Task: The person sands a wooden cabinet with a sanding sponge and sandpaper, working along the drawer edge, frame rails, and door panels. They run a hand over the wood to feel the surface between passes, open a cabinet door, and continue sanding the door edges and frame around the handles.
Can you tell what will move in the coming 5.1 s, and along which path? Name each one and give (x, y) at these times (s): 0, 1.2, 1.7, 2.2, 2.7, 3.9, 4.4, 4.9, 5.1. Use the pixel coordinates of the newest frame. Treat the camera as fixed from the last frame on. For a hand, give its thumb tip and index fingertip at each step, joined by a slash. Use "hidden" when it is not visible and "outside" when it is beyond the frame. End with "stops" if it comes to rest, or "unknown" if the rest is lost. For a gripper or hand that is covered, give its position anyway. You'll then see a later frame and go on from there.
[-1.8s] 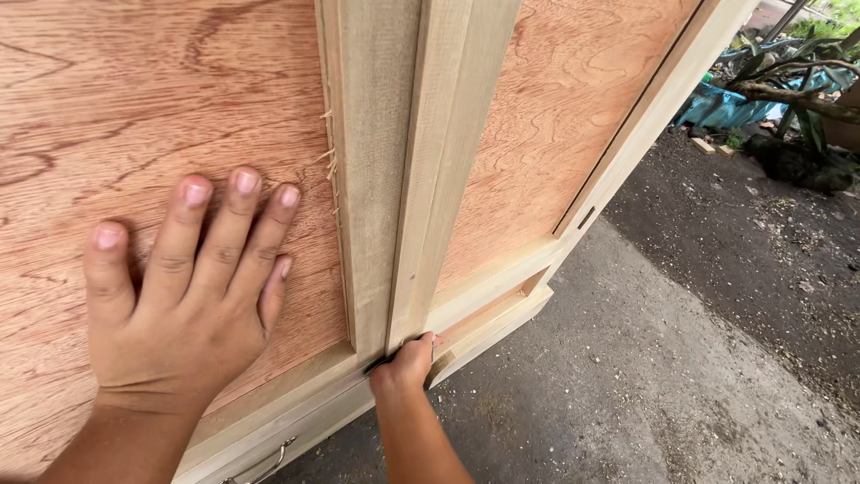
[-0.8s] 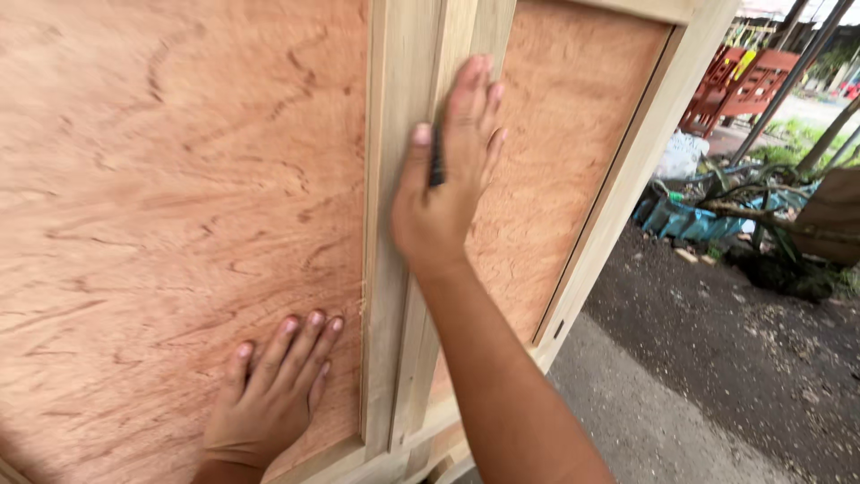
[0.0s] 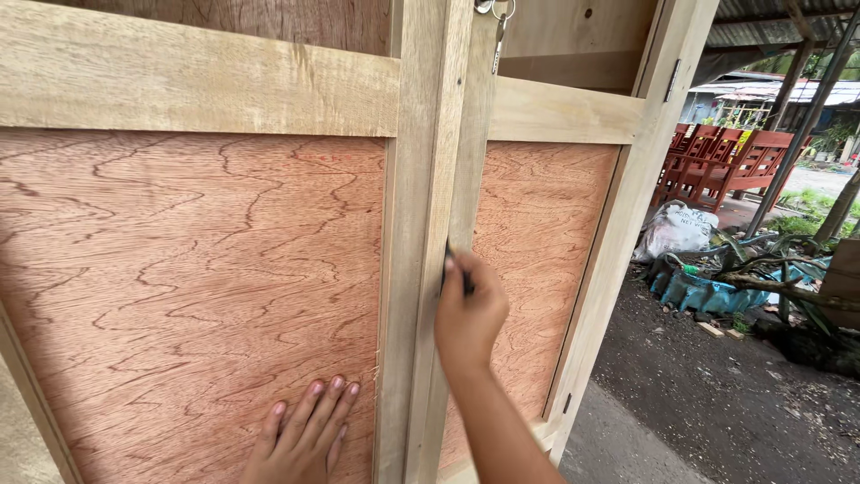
folded black and yellow sandpaper: (460, 273) (449, 336) (441, 479) outside (427, 480) (315, 426) (359, 366) (374, 402) (372, 384)
left hand: (345, 430)/(351, 387) (339, 426)/(347, 381) (336, 427)/(344, 382) (336, 422)/(348, 377) (340, 423)/(352, 377) (330, 405)/(319, 416) (344, 362)/(349, 342) (369, 355)/(375, 341) (344, 325)/(343, 303)
right hand: (453, 263)/(454, 255) (445, 341)/(444, 339) outside/(420, 482) (428, 482)/(425, 483) (431, 483)/(430, 483) (386, 334)/(377, 318) (420, 287)/(420, 248) stops

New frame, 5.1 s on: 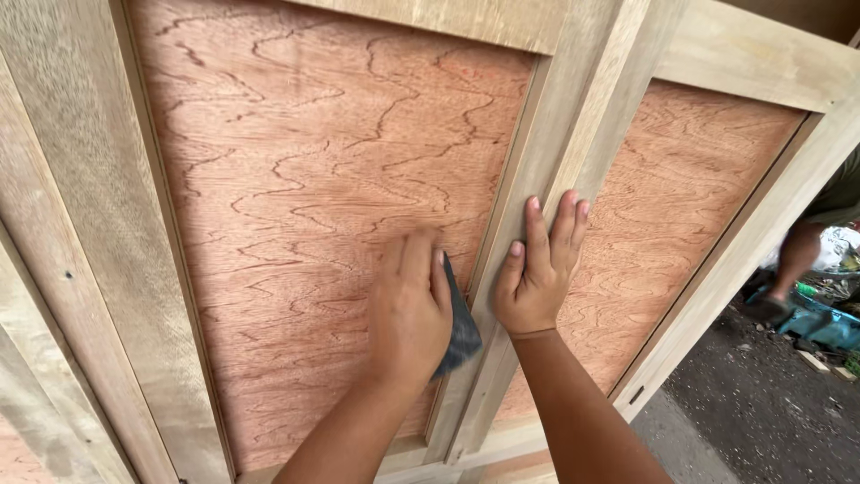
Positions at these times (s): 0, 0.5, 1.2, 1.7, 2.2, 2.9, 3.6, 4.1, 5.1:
folded black and yellow sandpaper: (458, 327) (478, 239) (488, 281) (514, 232) (561, 101) (441, 420) (413, 447) (381, 440) (293, 470)
left hand: (440, 261)/(442, 239) (496, 244)/(477, 212) (488, 303)/(500, 258) (500, 278)/(529, 236) (537, 172)/(561, 113) (444, 448)/(457, 415) (392, 475)/(431, 446) (372, 479)/(395, 438) outside/(314, 460)
right hand: (521, 242)/(531, 200) (526, 250)/(545, 207) (533, 258)/(554, 213) (538, 272)/(565, 214) (586, 291)/(580, 246) (510, 390)/(526, 347) (461, 459)/(486, 405) outside/(463, 453) outside/(432, 468)

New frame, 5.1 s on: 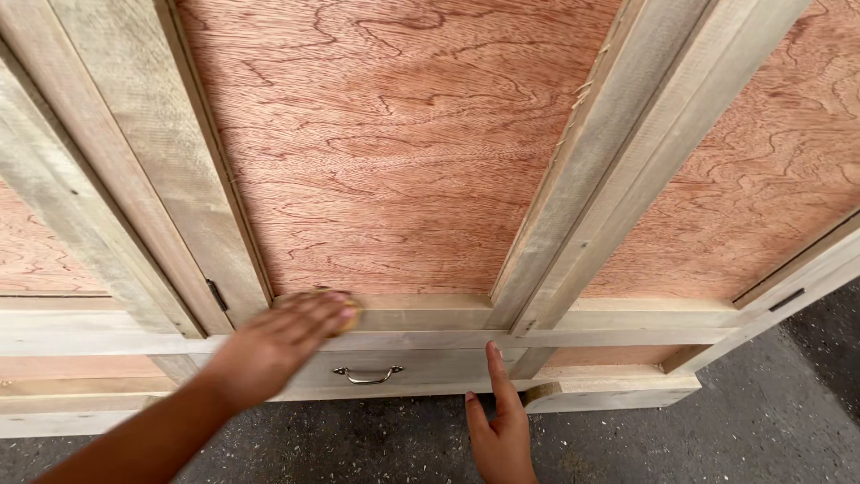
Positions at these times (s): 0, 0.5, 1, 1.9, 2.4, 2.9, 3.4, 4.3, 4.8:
folded black and yellow sandpaper: (341, 313) (467, 307) (372, 323) (489, 312) (348, 312) (315, 344) (292, 282) (207, 52) (271, 189)
left hand: (330, 339)/(363, 307) (433, 353)/(471, 330) (359, 358)/(405, 336) (469, 349)/(505, 322) (347, 348)/(388, 327) (308, 374)/(345, 353) (481, 376)/(507, 354) (179, 131)/(215, 85) (260, 217)/(268, 166)
right hand: (472, 395)/(491, 344) (484, 395)/(506, 350) (495, 412)/(514, 368) (486, 386)/(491, 353) (487, 403)/(491, 375) (484, 418)/(481, 393) (485, 428)/(480, 402) (431, 374)/(425, 351) (457, 231)/(453, 189)

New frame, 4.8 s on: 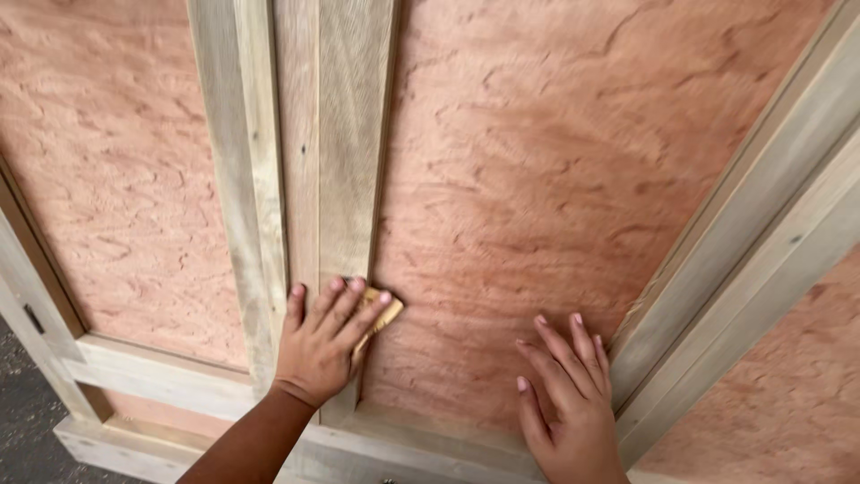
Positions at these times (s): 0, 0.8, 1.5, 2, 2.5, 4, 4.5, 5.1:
folded black and yellow sandpaper: (376, 311) (334, 67) outside outside (340, 306) (338, 389) (344, 279) (349, 238)
left hand: (361, 330)/(380, 294) (376, 137)/(365, 75) (382, 79)/(369, 12) (388, 67)/outside (377, 309)/(366, 262) (370, 395)/(359, 361) (373, 309)/(365, 271) (372, 278)/(371, 241)
right hand: (523, 381)/(524, 345) (490, 229)/(516, 169) (489, 238)/(515, 180) (489, 235)/(516, 174) (492, 231)/(521, 168) (507, 243)/(526, 173) (512, 241)/(531, 171) (510, 237)/(531, 166)

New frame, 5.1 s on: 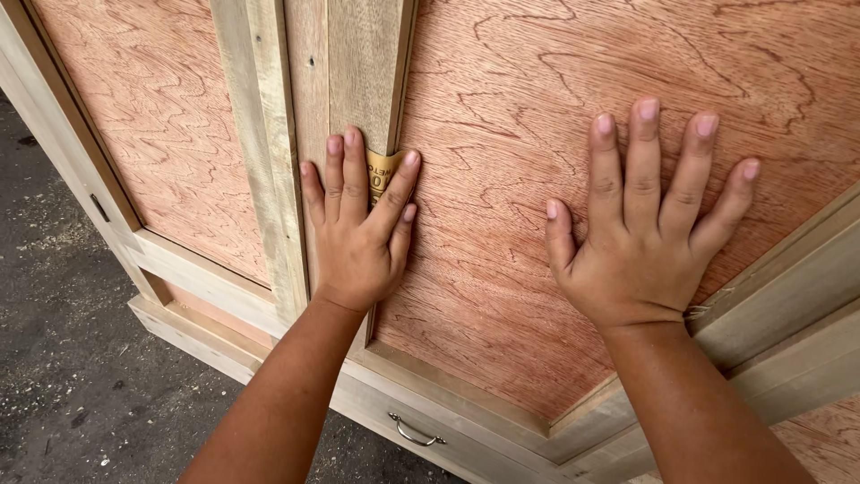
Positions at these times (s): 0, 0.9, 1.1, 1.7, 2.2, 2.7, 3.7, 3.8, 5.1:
folded black and yellow sandpaper: (383, 175) (326, 391) (339, 360) (355, 313) (355, 374) (364, 368) (317, 160) (328, 72) (395, 249)
left hand: (403, 222)/(406, 182) (294, 369)/(306, 375) (336, 339)/(350, 352) (369, 321)/(376, 339) (341, 356)/(351, 362) (346, 338)/(359, 348) (343, 162)/(350, 169) (368, 83)/(370, 108) (347, 225)/(369, 238)
right hand: (562, 202)/(609, 115) (563, 193)/(607, 106) (569, 192)/(614, 108) (571, 187)/(616, 104) (564, 193)/(610, 108) (566, 199)/(610, 111) (555, 205)/(595, 121) (556, 206)/(595, 121) outside

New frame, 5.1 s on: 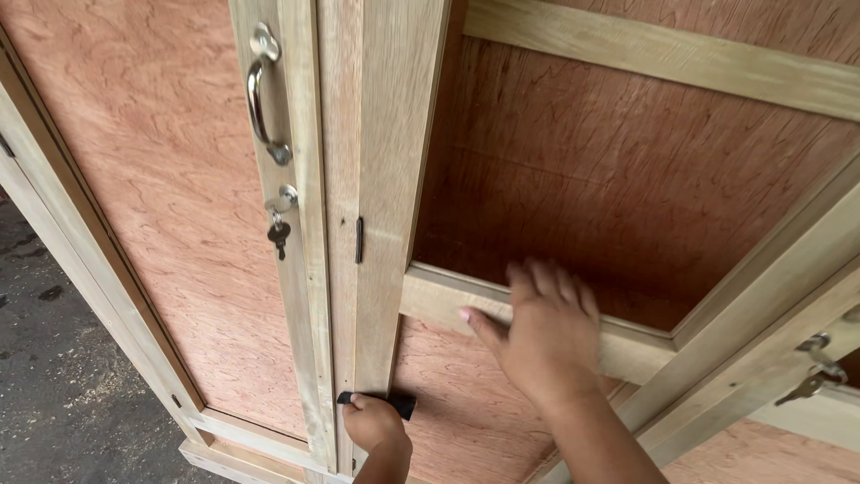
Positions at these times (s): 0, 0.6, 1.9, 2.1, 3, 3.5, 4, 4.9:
folded black and yellow sandpaper: (386, 402) (394, 370) (423, 407) (431, 419) (470, 449) (405, 412) (406, 419) (402, 421)
left hand: (352, 393)/(367, 394) (365, 357)/(371, 352) (400, 373)/(419, 370) (421, 381)/(434, 389) (358, 424)/(369, 414) (329, 395)/(376, 369) (326, 387)/(375, 365) (339, 381)/(396, 359)
right hand: (465, 311)/(520, 268) (462, 342)/(508, 323) (470, 354)/(519, 319) (474, 351)/(525, 311) (480, 430)/(467, 427) (413, 406)/(412, 400) (407, 414)/(409, 407) (403, 414)/(403, 407)

